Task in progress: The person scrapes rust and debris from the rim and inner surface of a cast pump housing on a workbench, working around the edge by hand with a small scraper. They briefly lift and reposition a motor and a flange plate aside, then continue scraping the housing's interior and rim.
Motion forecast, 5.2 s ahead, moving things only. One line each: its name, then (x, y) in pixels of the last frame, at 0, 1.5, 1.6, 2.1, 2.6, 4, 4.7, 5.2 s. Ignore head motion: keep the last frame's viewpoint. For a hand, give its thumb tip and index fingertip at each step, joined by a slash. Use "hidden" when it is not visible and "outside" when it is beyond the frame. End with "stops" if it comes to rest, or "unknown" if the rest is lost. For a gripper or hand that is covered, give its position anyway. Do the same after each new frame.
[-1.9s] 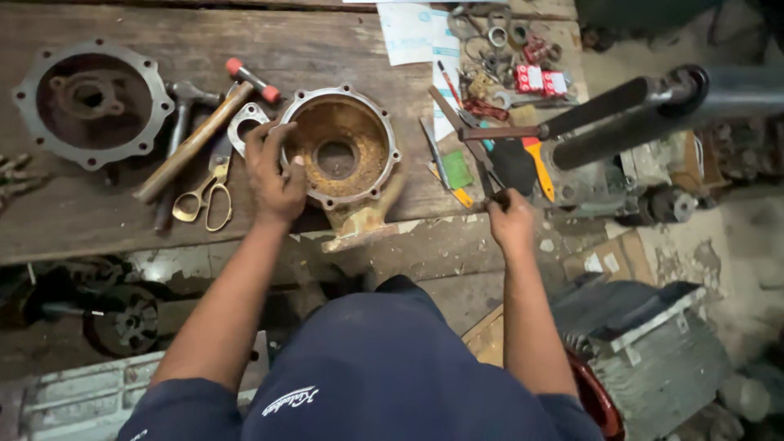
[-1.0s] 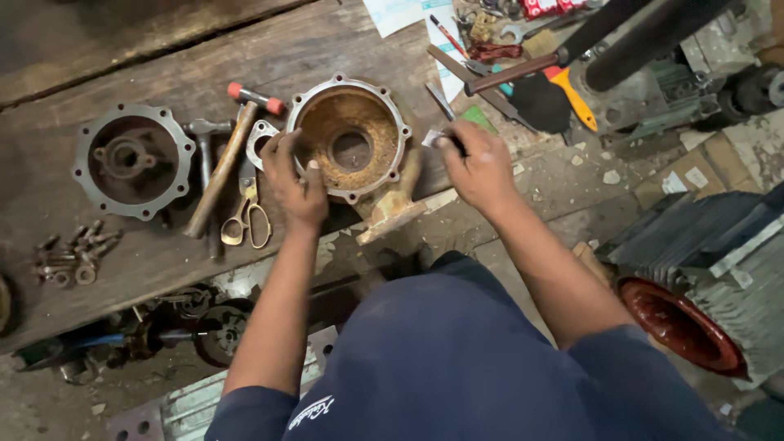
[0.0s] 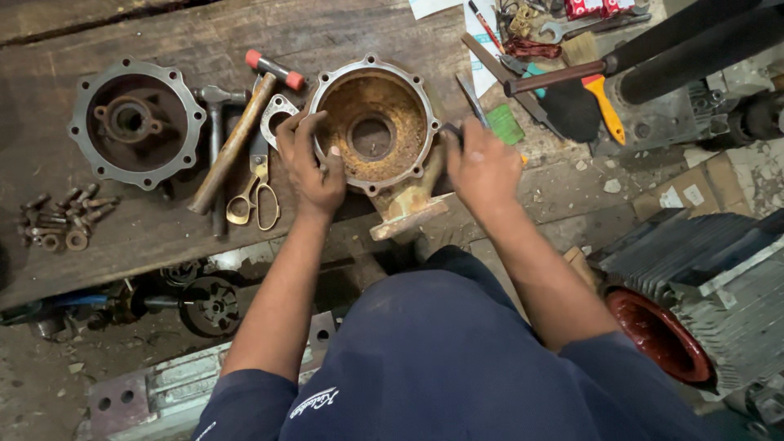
small dark sandpaper piece: (451, 131) (440, 138) (445, 132) (444, 135) (438, 141) (442, 139) (442, 144) (436, 158)
right hand: (445, 137)/(464, 136) (437, 138)/(457, 139) (437, 137)/(457, 138) (438, 137)/(458, 140) (435, 136)/(452, 134) (435, 147)/(451, 144) (436, 153)/(449, 151) (431, 158)/(445, 152)

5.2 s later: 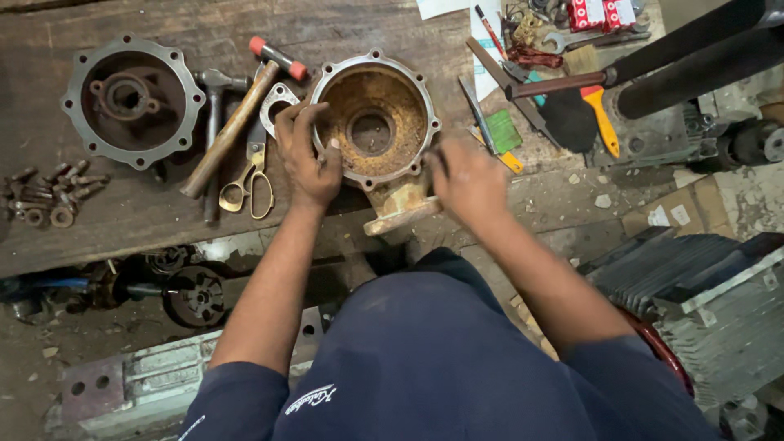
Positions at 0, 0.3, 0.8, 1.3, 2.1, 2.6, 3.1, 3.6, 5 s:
small dark sandpaper piece: (432, 157) (430, 161) (437, 155) (432, 157) (429, 163) (477, 152) (440, 135) (419, 146) (335, 102)
left hand: (337, 143)/(322, 106) (338, 141)/(321, 105) (338, 141)/(321, 107) (336, 141)/(320, 106) (338, 140)/(321, 106) (339, 139)/(322, 102) (400, 237)/(332, 174) (388, 223)/(327, 158) (293, 178)/(267, 141)
right hand: (428, 156)/(442, 151) (429, 156)/(442, 153) (431, 160)/(442, 154) (427, 162)/(438, 155) (422, 163)/(437, 160) (457, 158)/(466, 155) (436, 145)/(443, 132) (414, 152)/(418, 133) (331, 106)/(339, 93)

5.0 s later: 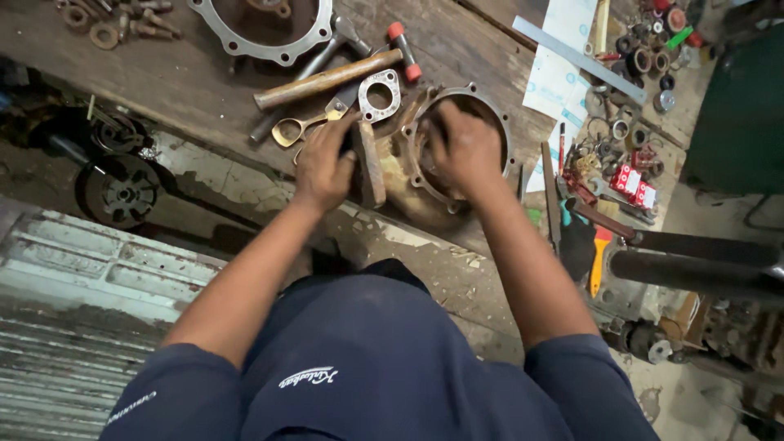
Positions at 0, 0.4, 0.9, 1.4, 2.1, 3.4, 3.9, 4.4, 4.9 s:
small dark sandpaper piece: (431, 121) (426, 116) (419, 125) (421, 141) (418, 146) (422, 165) (421, 165) (417, 157) (415, 170)
left hand: (352, 156)/(353, 112) (354, 125)/(360, 117) stops
right hand: (427, 122)/(439, 117) (422, 125)/(435, 118) (416, 130)/(425, 122) (419, 141)/(429, 135) (417, 145)/(426, 137) (418, 160)/(428, 154) (420, 166)/(429, 158) (419, 169)/(431, 163) (421, 177)/(434, 171)

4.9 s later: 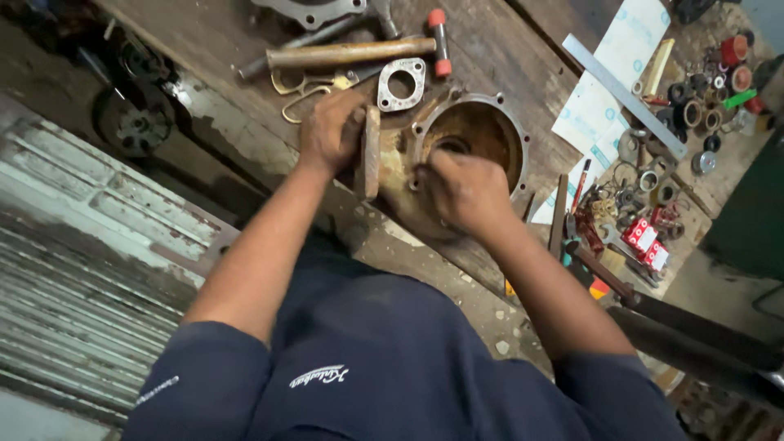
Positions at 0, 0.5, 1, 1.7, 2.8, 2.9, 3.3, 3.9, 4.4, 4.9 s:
small dark sandpaper piece: (421, 170) (418, 174) (463, 116) (468, 120) (461, 121) (454, 129) (451, 137) (462, 119) (451, 127) (465, 130)
left hand: (364, 107)/(365, 102) (363, 106)/(363, 100) (363, 108)/(365, 102) (371, 118)/(371, 114) stops
right hand: (425, 179)/(440, 177) (422, 190)/(438, 185) (449, 123)/(463, 115) (456, 125)/(474, 113) (449, 129)/(465, 122) (448, 129)/(464, 123) (449, 133)/(466, 126) (443, 138)/(456, 133) (440, 144)/(452, 142) (453, 144)/(459, 130)

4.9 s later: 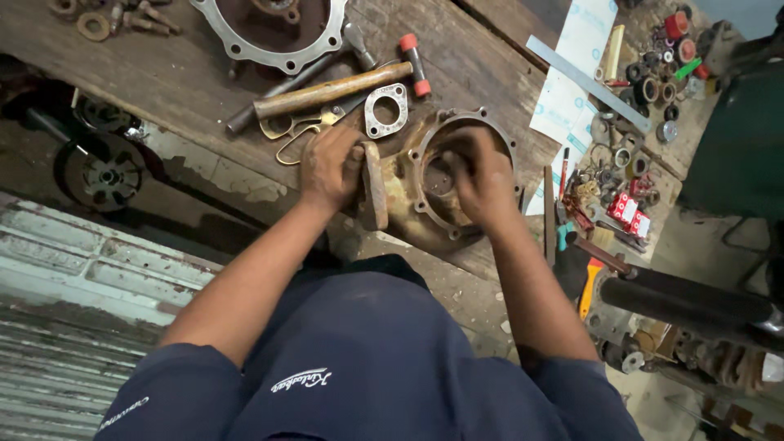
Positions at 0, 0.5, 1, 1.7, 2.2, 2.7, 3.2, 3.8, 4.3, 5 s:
small dark sandpaper piece: (454, 145) (433, 148) (427, 149) (426, 150) (481, 123) (473, 122) (462, 123) (465, 119) (460, 126) (449, 139)
right hand: (445, 159)/(450, 145) (426, 155)/(439, 149) (422, 156)/(436, 149) (427, 166)/(435, 156) (463, 129)/(481, 123) (459, 126)/(475, 118) (458, 124)/(473, 117) (455, 126)/(470, 118) (457, 129)/(472, 121) (451, 137)/(469, 121)

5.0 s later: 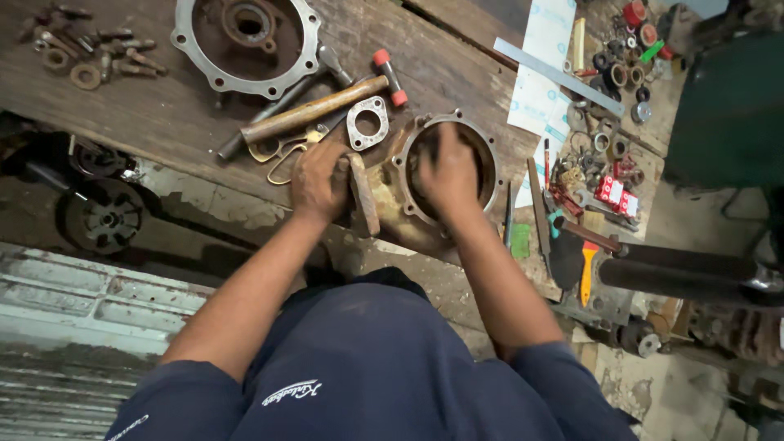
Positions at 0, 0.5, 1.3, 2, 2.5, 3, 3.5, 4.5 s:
rusty cast pump housing: (436, 176) (434, 178) (435, 178) (435, 177) (430, 174) (425, 177) (428, 176) (428, 159)
small dark sandpaper piece: (429, 142) (446, 126) (439, 126) (502, 218) (541, 238) hidden hidden hidden
green scouring pad: (519, 240) (519, 240) (519, 240) (519, 240) (519, 240) (515, 234) (523, 261) (424, 213)
left hand: (349, 159)/(347, 152) (348, 159)/(346, 155) (348, 158)/(346, 154) (343, 156)/(343, 145) (348, 178)/(339, 144) (352, 214)/(333, 179) (393, 234)/(321, 201) (374, 171)/(331, 124)
right hand: (431, 141)/(446, 123) (433, 134)/(449, 123) (427, 137)/(444, 127) (487, 224)/(497, 212) (535, 243)/(551, 226) (501, 243)/(513, 221) (512, 263)/(514, 238) (417, 206)/(428, 192)

